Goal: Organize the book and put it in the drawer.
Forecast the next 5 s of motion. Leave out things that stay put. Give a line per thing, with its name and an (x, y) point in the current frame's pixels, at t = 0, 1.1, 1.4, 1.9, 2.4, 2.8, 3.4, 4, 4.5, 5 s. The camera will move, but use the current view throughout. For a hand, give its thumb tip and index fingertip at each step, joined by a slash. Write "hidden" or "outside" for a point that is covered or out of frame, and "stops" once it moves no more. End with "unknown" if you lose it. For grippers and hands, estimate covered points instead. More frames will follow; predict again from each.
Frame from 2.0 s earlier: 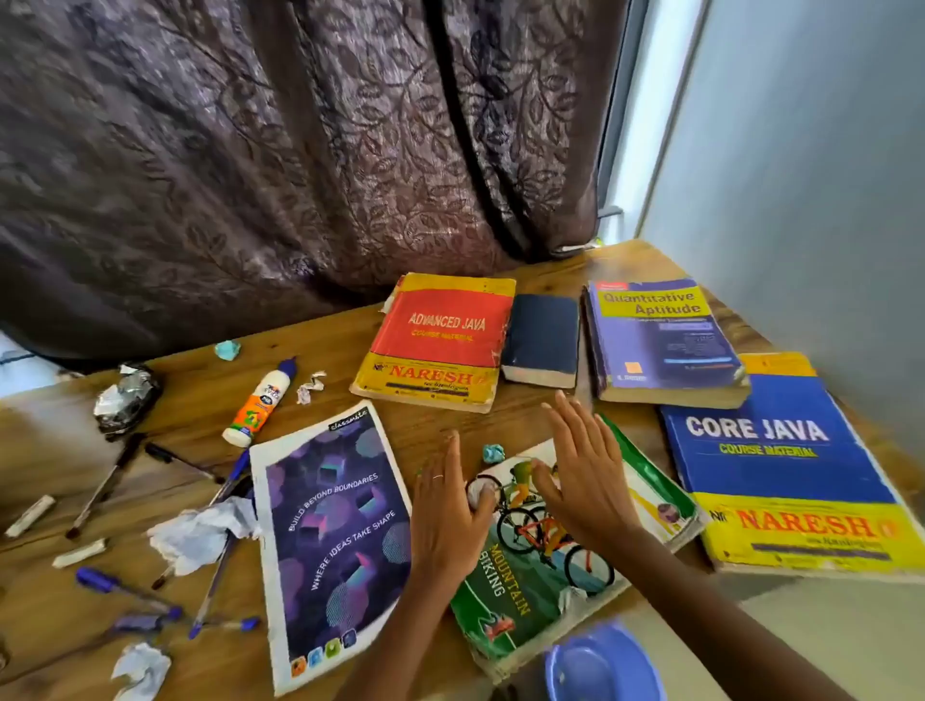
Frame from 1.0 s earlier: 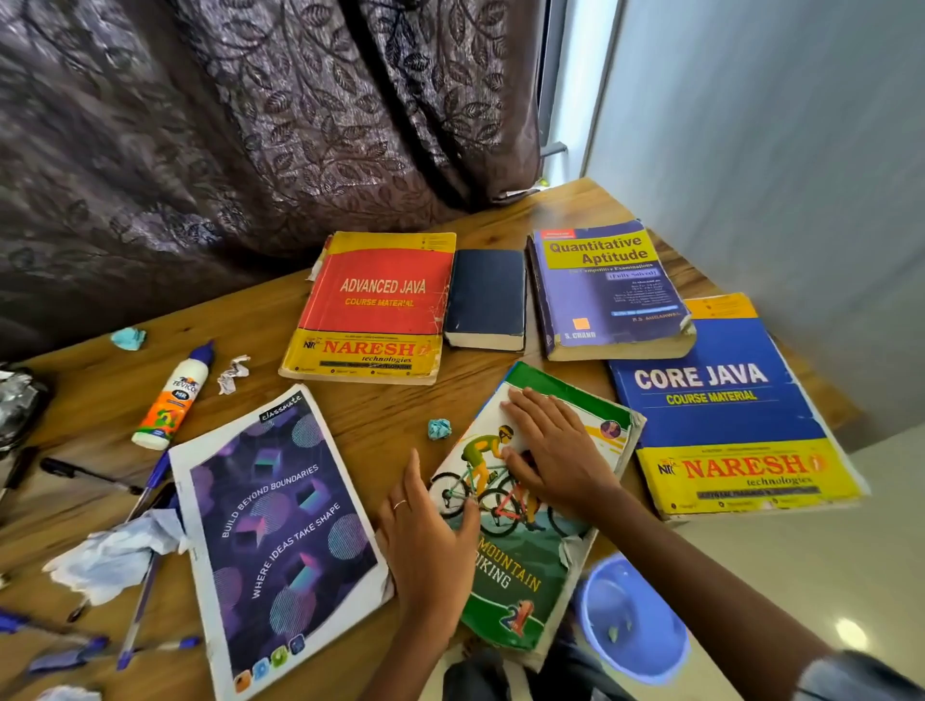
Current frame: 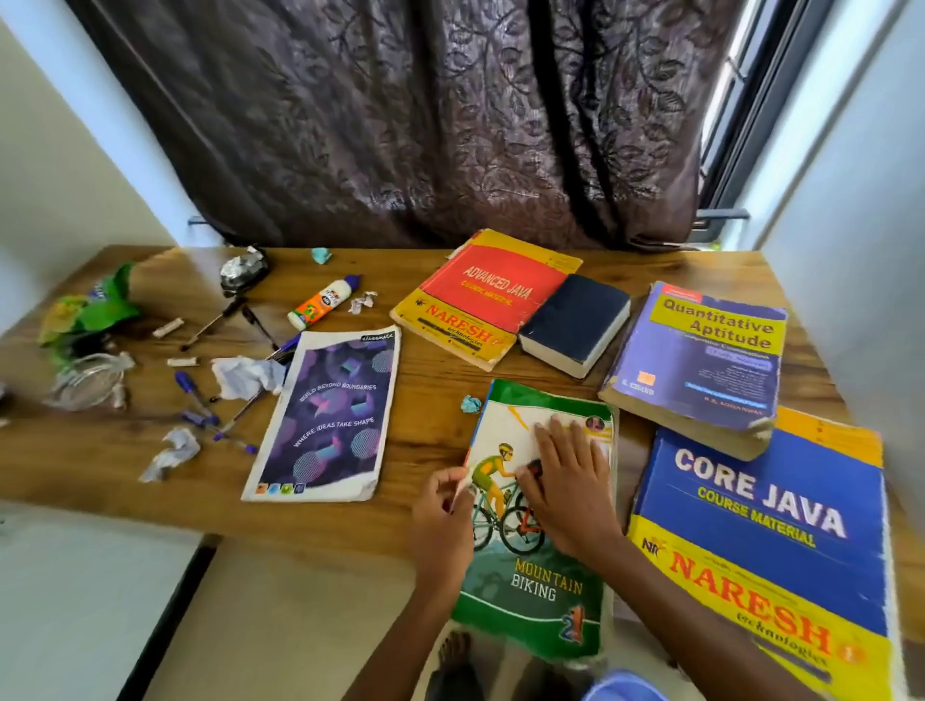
green Mountain Biking notebook: (536, 509) (512, 494) (512, 494) (512, 494) (512, 494) (512, 494) (492, 609) (434, 576) (458, 581) hidden
purple and white Classmate notebook: (330, 412) (335, 415) (350, 421) (413, 413) (554, 495) (533, 495) (514, 492) (453, 470) (445, 454) (445, 454)
crumpled teal paper ball: (471, 405) (471, 405) (471, 405) (470, 403) (468, 401) (430, 397) (377, 393) stops
left hand: (469, 485)/(466, 473) (301, 462)/(258, 446) (306, 440)/(308, 444) (347, 422)/(358, 411) (474, 429)/(482, 396) (430, 416)/(439, 388) (469, 464)/(450, 429) (423, 454)/(400, 421) (509, 425)/(501, 396) (663, 384)/(662, 392)
right hand: (519, 465)/(538, 419) (365, 445)/(374, 437) (376, 438)/(397, 432) (450, 392)/(452, 380) (584, 498)/(615, 448) (542, 508)/(607, 454) (515, 496)/(583, 449) (457, 478)/(512, 422) (602, 441)/(624, 405) (632, 667)/(658, 545)

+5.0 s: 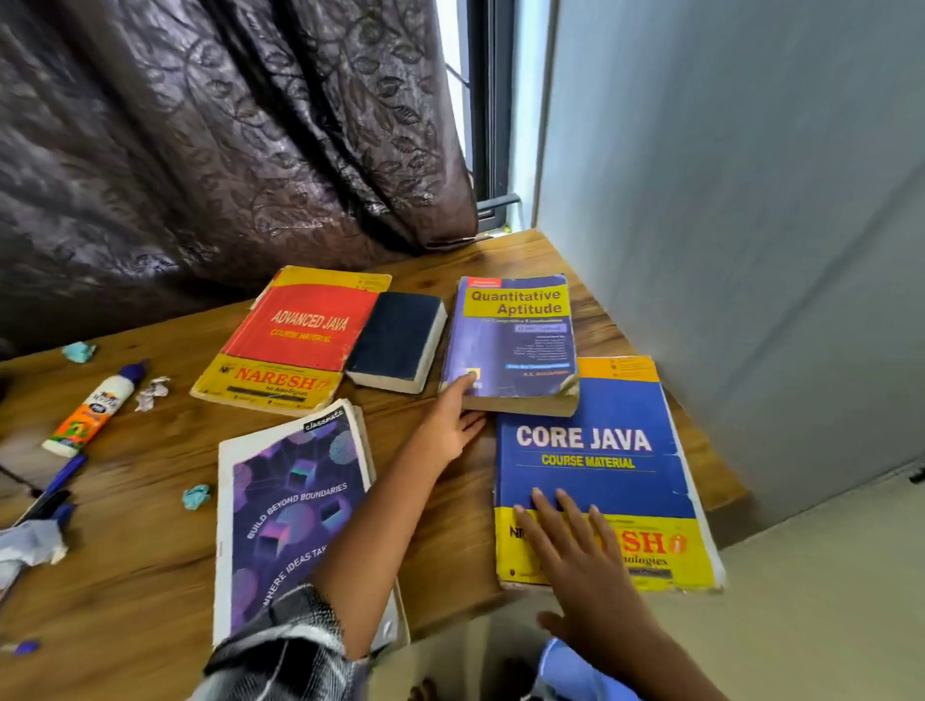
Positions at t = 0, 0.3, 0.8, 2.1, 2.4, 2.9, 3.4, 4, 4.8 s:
Quantitative Aptitude book: (512, 341) (515, 337) (542, 365) (573, 407) stops
blue and yellow Core Java book: (596, 470) (591, 471) (604, 450) (483, 396) stops
red and yellow Advanced Java book: (296, 337) (296, 337) (296, 337) (296, 337) (296, 337) (295, 323) (288, 322) (221, 306) (331, 479)
left hand: (483, 375)/(486, 382) (489, 367)/(484, 371) (524, 420)/(515, 413) (310, 392)/(294, 387) (235, 387)/(238, 389) (239, 350)/(204, 345) (225, 333)/(225, 336) (126, 292)/(130, 289) (256, 580)/(251, 567)
right hand: (532, 653)/(523, 525) (541, 605)/(528, 532) (532, 530)/(513, 497) (389, 422)/(377, 417) (310, 413)/(311, 388) (300, 425)/(307, 381) (298, 423)/(310, 377) (298, 344)/(310, 328) (390, 474)/(397, 442)

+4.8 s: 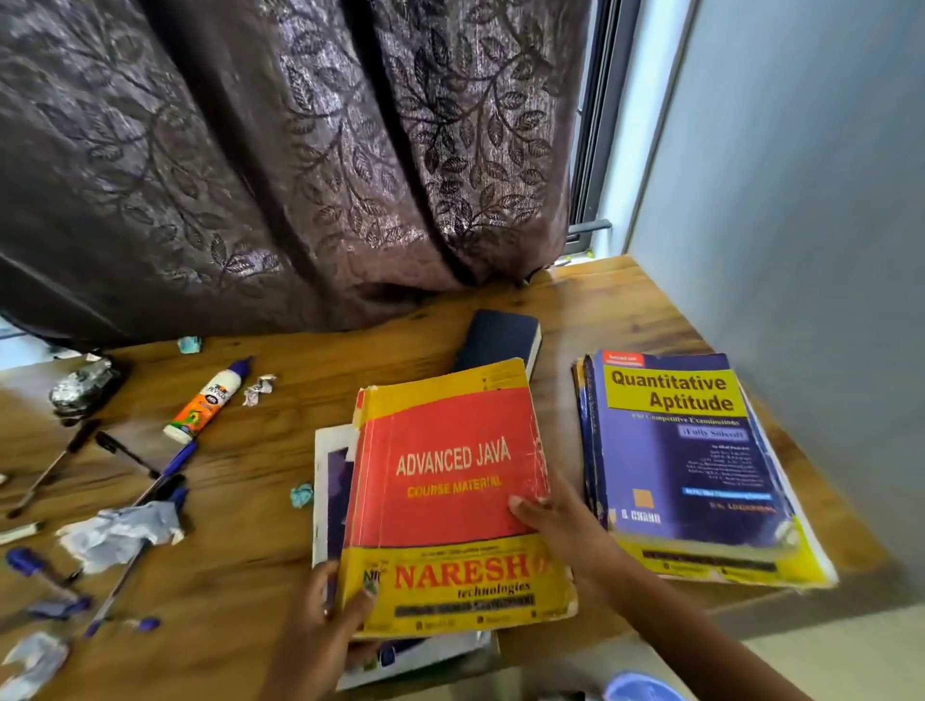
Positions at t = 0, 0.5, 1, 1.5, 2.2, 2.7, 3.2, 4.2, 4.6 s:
Quantitative Aptitude book: (684, 445) (684, 445) (680, 446) (671, 437) (777, 398) outside (864, 328) (680, 426) (680, 426)
red and yellow Advanced Java book: (451, 496) (447, 522) (447, 522) (445, 518) (508, 524) (719, 421) (684, 448) (707, 544) (707, 544)
left hand: (372, 589)/(366, 574) (472, 508)/(450, 467) (534, 465)/(526, 437) (387, 511)/(352, 500) (447, 485)/(429, 446) (616, 410)/(602, 392) (594, 423)/(576, 401) (543, 524)/(542, 491) (565, 645)/(549, 581)
right hand: (506, 496)/(508, 464) (578, 479)/(581, 448) (597, 548)/(643, 484) (609, 512)/(619, 452) (869, 375)/(892, 385) outside outside (617, 609)/(634, 632) (588, 669)/(586, 677)

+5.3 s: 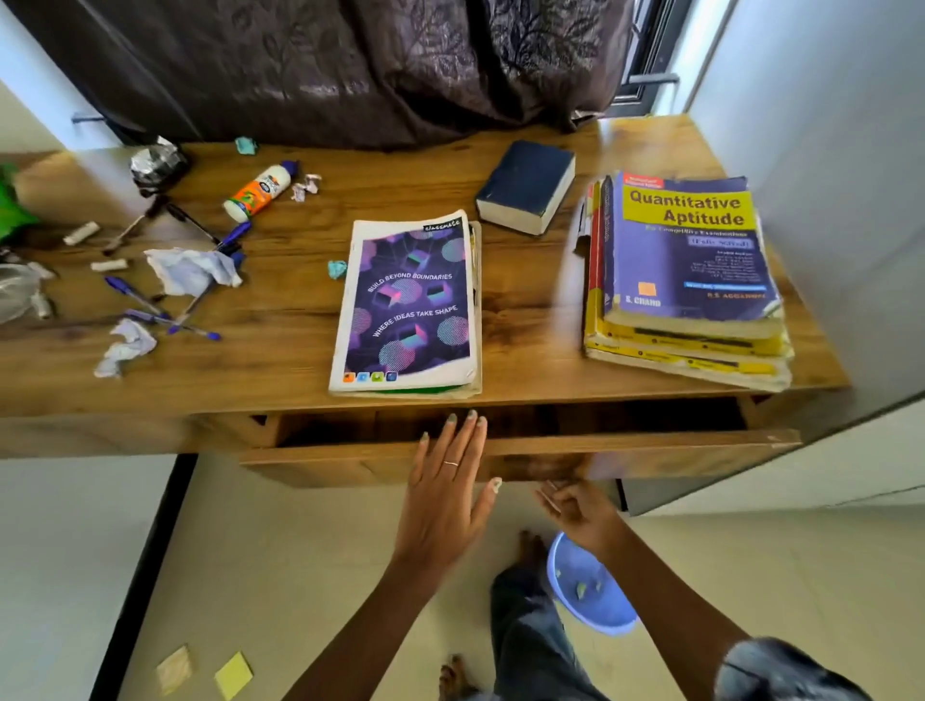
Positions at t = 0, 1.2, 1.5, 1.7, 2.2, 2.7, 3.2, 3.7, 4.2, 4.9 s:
purple and white Classmate notebook: (408, 304) (408, 304) (408, 304) (414, 308) (431, 360) (455, 435) (492, 542) (495, 564) (551, 557) (601, 546)
wooden desk drawer: (517, 451) (531, 594) (533, 579) stops
left hand: (494, 477)/(479, 424) (500, 660)/outside (415, 461)/(406, 429) (384, 371)/(350, 346) (392, 420)/(367, 418) (417, 467)/(408, 436) (455, 521)/(437, 485) (445, 561)/(408, 522) (505, 536)/(474, 514) (561, 560)/(515, 518)
right hand: (555, 507)/(549, 484) (505, 566)/(491, 572) (486, 443)/(477, 409) (473, 378)/(484, 341) (507, 413)/(506, 388) (500, 473)/(505, 448) (518, 533)/(527, 492) (529, 573)/(531, 520) (580, 539)/(598, 505) (643, 555)/(648, 534)

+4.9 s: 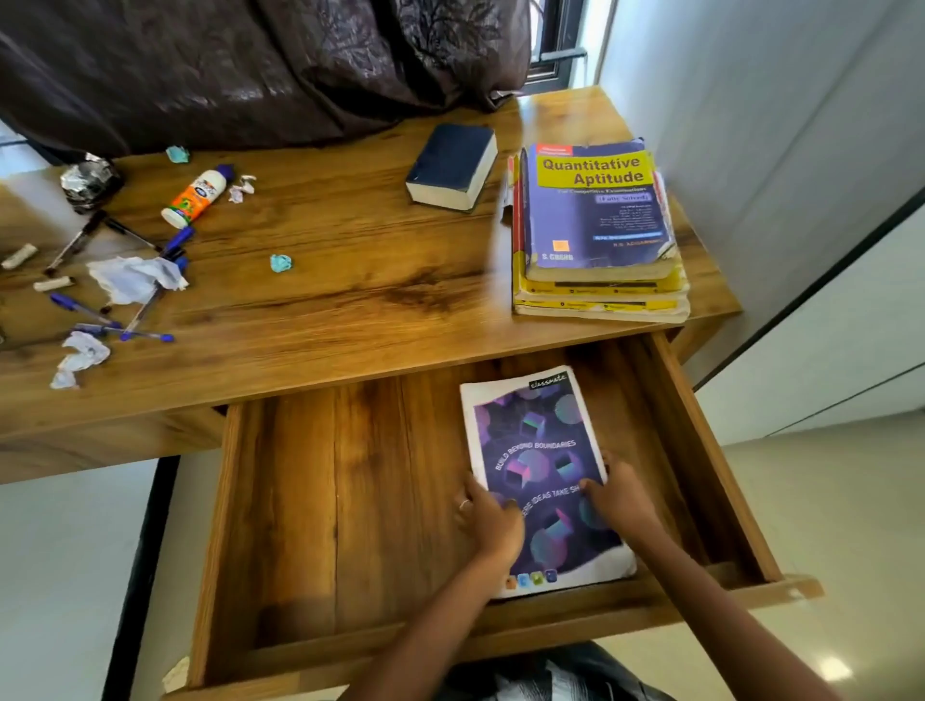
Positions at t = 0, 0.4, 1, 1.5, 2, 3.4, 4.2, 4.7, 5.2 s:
purple and white Classmate notebook: (543, 480) (603, 462) (604, 468) (620, 467) stops
Quantitative Aptitude book: (596, 207) (596, 207) (596, 207) (591, 209) (588, 248) (467, 435) (432, 478) (453, 516) (451, 532)
blue and yellow Core Java book: (600, 308) (600, 308) (600, 308) (590, 310) (583, 362) hidden (403, 356) hidden hidden
red and yellow Advanced Java book: (598, 290) (598, 290) (598, 290) (589, 292) (584, 343) (435, 312) (409, 391) (427, 395) (431, 419)
left hand: (509, 497)/(467, 469) (603, 497)/(543, 450) (551, 441)/(534, 407) (536, 275)/(505, 269) (545, 308)/(497, 303) (444, 514)/(413, 462) (378, 489)/(352, 457) (383, 474)/(379, 478) (380, 493)/(395, 504)
right hand: (581, 482)/(586, 464) (641, 482)/(659, 441) (617, 395)/(616, 376) (632, 237)/(674, 260) (623, 303)/(676, 304) (525, 479)/(522, 421) (460, 467)/(483, 408) (481, 465)/(498, 449) (483, 501)/(505, 466)

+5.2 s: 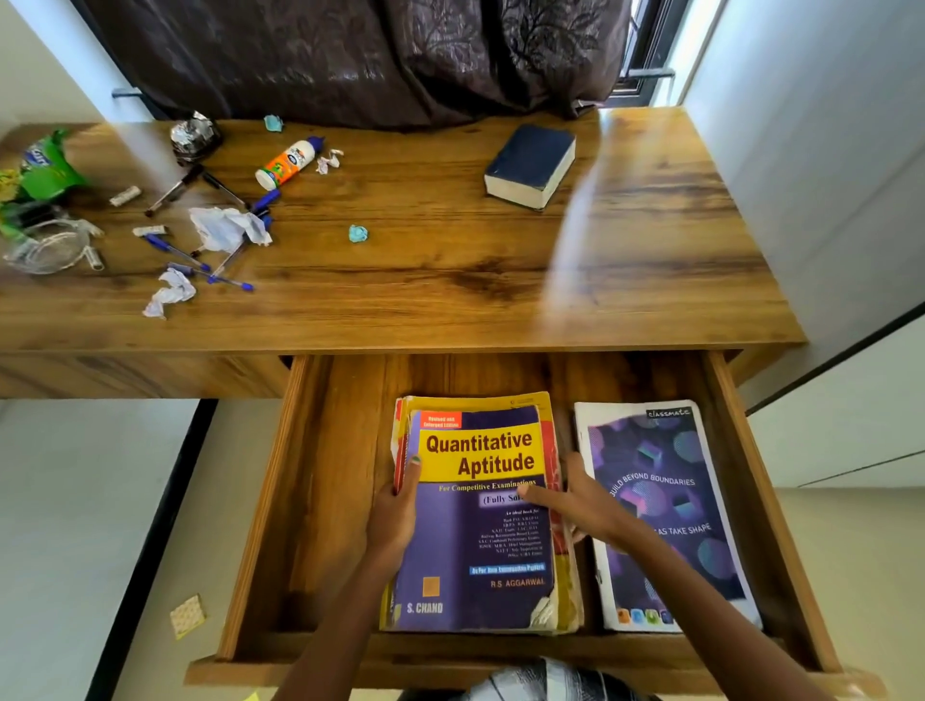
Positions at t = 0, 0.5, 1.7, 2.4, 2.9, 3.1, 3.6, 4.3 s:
Quantitative Aptitude book: (477, 516) (491, 515) (523, 512) stops
red and yellow Advanced Java book: (474, 403) (486, 402) (504, 395) stops
small thick dark blue book: (530, 163) (530, 163) (530, 163) (530, 163) (529, 144) (529, 146) (514, 188) (505, 281)
left hand: (419, 464)/(429, 478) (439, 471)/(423, 465) (516, 500)/(483, 451) (471, 275)/(449, 246) (471, 260)/(447, 229) (469, 260)/(447, 230) (470, 260)/(449, 231) (475, 301)/(466, 284)
right hand: (519, 487)/(542, 459) (544, 497)/(568, 485) (516, 480)/(534, 433) (516, 223)/(529, 187) (475, 173)/(506, 139) (479, 170)/(510, 140) (478, 230)/(494, 190) (529, 295)/(538, 285)

